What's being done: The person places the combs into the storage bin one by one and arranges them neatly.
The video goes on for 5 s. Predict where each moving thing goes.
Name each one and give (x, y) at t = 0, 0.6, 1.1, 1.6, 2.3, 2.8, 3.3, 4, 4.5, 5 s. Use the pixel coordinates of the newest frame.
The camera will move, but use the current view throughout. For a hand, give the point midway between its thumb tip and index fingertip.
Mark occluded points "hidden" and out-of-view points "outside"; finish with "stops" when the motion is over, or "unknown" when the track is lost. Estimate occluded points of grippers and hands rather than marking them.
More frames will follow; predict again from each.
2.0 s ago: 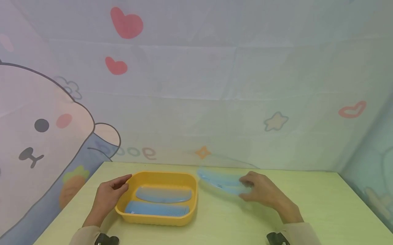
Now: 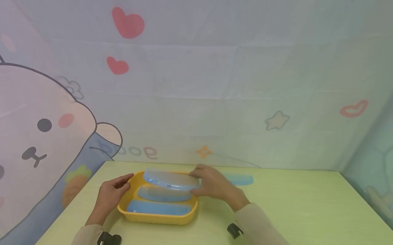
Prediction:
translucent blue comb: (172, 180) (164, 186) (164, 190) (164, 191) stops
right hand: (189, 180) (181, 183) (179, 185) (179, 187) (184, 191) (183, 191) (184, 191) (178, 188) (188, 177) (208, 170)

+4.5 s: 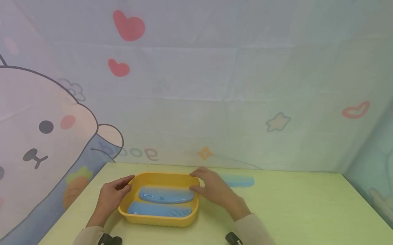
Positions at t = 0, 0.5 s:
right hand: (189, 178) (209, 172)

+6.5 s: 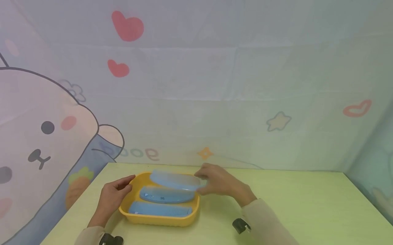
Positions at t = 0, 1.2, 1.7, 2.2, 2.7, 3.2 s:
translucent blue comb: (179, 180) (169, 189) stops
right hand: (195, 181) (185, 184) (185, 187) stops

